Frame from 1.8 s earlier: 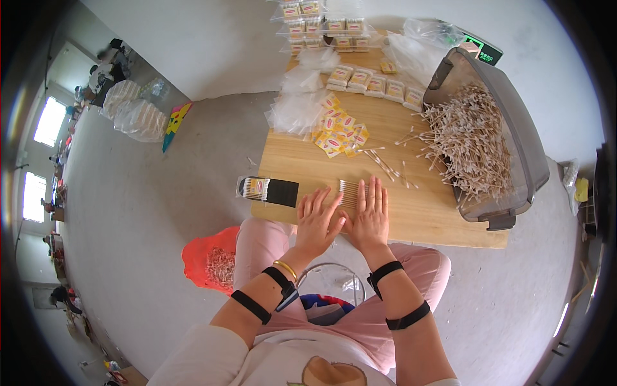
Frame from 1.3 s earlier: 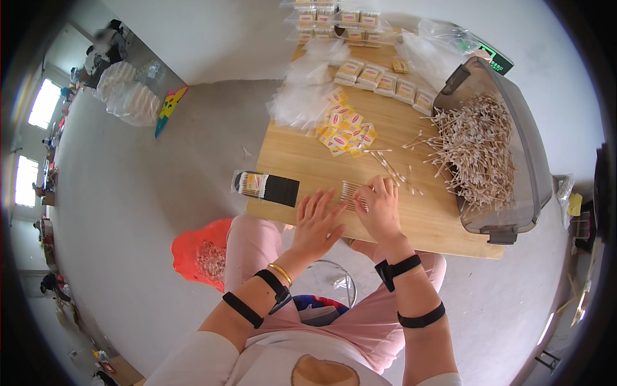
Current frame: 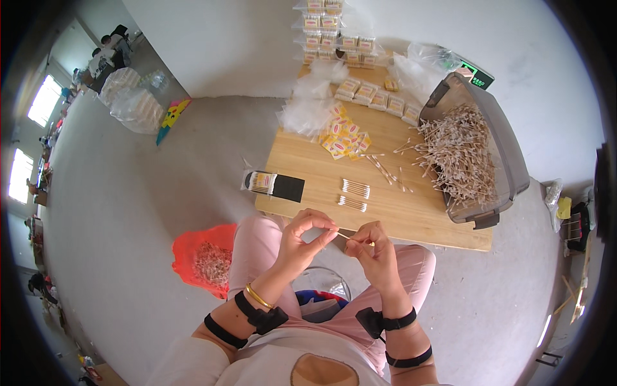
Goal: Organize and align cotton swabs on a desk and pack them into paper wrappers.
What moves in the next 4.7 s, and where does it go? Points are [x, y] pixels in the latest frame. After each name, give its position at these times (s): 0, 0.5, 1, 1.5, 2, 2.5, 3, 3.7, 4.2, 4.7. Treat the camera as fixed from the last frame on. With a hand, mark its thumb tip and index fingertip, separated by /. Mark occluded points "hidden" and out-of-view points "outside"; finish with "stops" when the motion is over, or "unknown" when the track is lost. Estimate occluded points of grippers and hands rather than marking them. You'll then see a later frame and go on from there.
single cotton swab: [345, 236] [333, 246] [318, 254] hidden hidden hidden hidden hidden hidden hidden
left hand: [333, 234]/[333, 230] [324, 242]/[322, 239] [314, 255]/[317, 251] [198, 261]/[191, 254] [302, 220]/[298, 218] [338, 178]/[336, 176] [338, 185]/[339, 180] stops
right hand: [347, 245]/[352, 243] [345, 254]/[348, 253] [326, 264]/[326, 262] [347, 266]/[344, 263] [358, 250]/[358, 247] [355, 217]/[356, 210] [352, 216]/[352, 210] [358, 207]/[357, 200] stops

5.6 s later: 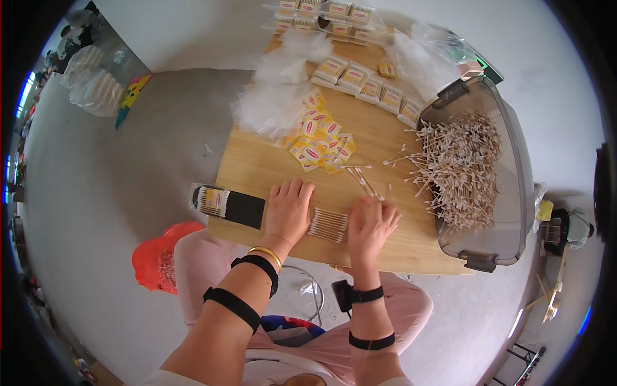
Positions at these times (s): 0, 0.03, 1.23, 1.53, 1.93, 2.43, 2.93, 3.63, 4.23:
bunch of cotton swabs: [329, 225] [329, 225] [326, 221] [326, 225] [323, 221] [322, 219] [325, 218] [259, 208] [243, 203]
left hand: [307, 200]/[311, 191] [307, 200]/[311, 191] [308, 194]/[309, 191] [304, 196]/[303, 188] [325, 241]/[310, 195] [320, 240]/[317, 201] [213, 198]/[204, 179] [207, 172]/[214, 189] [213, 175]/[218, 184]
right hand: [354, 211]/[359, 203] [360, 206]/[365, 200] [339, 216]/[336, 206] [338, 233]/[351, 208] [317, 236]/[345, 207] [310, 232]/[336, 203] [312, 229]/[337, 203] [260, 221]/[272, 190] [249, 219]/[256, 188]

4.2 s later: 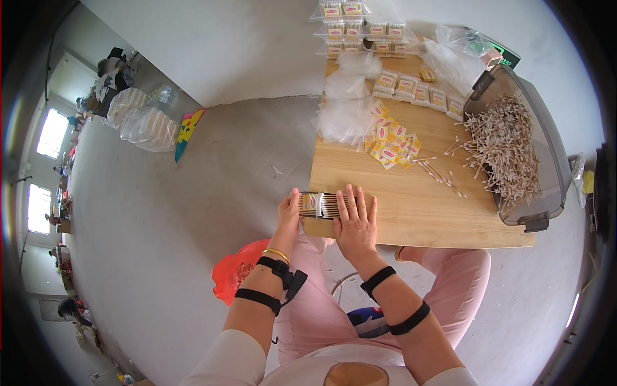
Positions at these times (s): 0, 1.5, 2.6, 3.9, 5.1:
bunch of cotton swabs: [332, 206] [309, 203] hidden hidden hidden
bunch of cotton swabs: [434, 174] [434, 174] [434, 174] [432, 175] [429, 194]
left hand: [296, 187]/[300, 196] [274, 183]/[271, 189] [413, 226]/[416, 197] [412, 217]/[419, 193] [418, 219]/[420, 189]
right hand: [336, 220]/[341, 191] [321, 224]/[332, 194] [422, 199]/[424, 198] [438, 184]/[441, 184] [413, 158]/[407, 147]

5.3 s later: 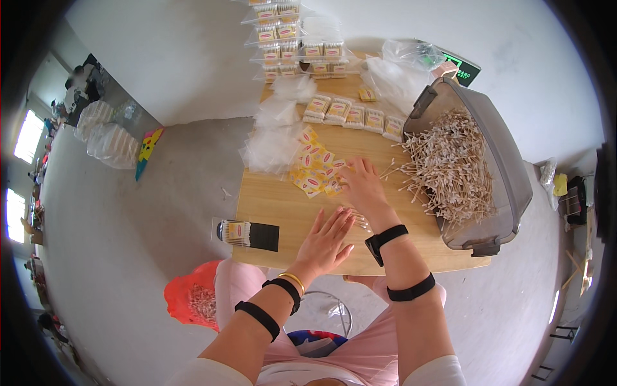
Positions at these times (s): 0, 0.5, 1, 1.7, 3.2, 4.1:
yellow paper label: [340, 165] [355, 178] stops
right hand: [345, 184]/[341, 173] [351, 194]/[354, 192] [391, 180]/[390, 173] [361, 217]/[364, 214] [396, 201]/[402, 195] [353, 216]/[351, 214]

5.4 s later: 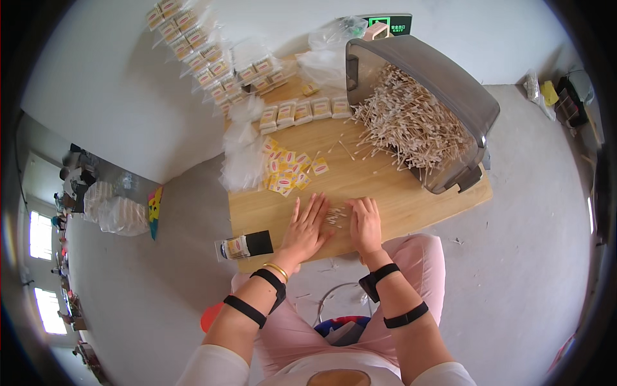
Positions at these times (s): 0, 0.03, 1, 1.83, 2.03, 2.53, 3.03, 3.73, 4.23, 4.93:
bunch of cotton swabs: [333, 215] [332, 216] [333, 219] [330, 219] [327, 216] [320, 220] [319, 219] [320, 220] [322, 220] [309, 222]
left hand: [333, 233]/[326, 200] [333, 232]/[326, 199] [338, 235]/[323, 204] [334, 234]/[321, 198] [332, 228]/[317, 191] [322, 237]/[296, 209] [328, 232]/[301, 207] [321, 239]/[306, 209] [321, 240]/[309, 213] [307, 240]/[294, 214]
right hand: [354, 211]/[349, 202] [354, 211]/[348, 203] [347, 199]/[343, 191] [354, 205]/[351, 198] [353, 205]/[351, 199] [325, 233]/[333, 200] [321, 235]/[325, 204] unknown

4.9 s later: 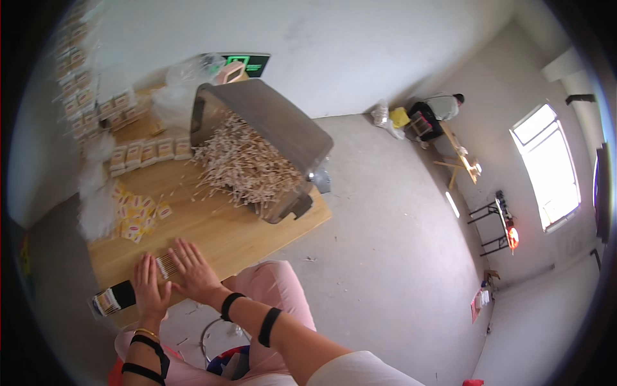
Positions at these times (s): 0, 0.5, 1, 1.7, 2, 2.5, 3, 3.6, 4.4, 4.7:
bunch of cotton swabs: [165, 265] [167, 261] [182, 258] [176, 261] stops
left hand: [168, 284]/[150, 260] [167, 279]/[151, 255] [183, 280]/[164, 268] [181, 283]/[168, 276] [181, 283]/[168, 274] [181, 282]/[166, 271] [182, 283]/[166, 268] [182, 283]/[165, 262] [183, 282]/[163, 255] [185, 284]/[168, 256]
right hand: [170, 285]/[170, 247] [171, 282]/[173, 244] [187, 279]/[183, 242] unknown

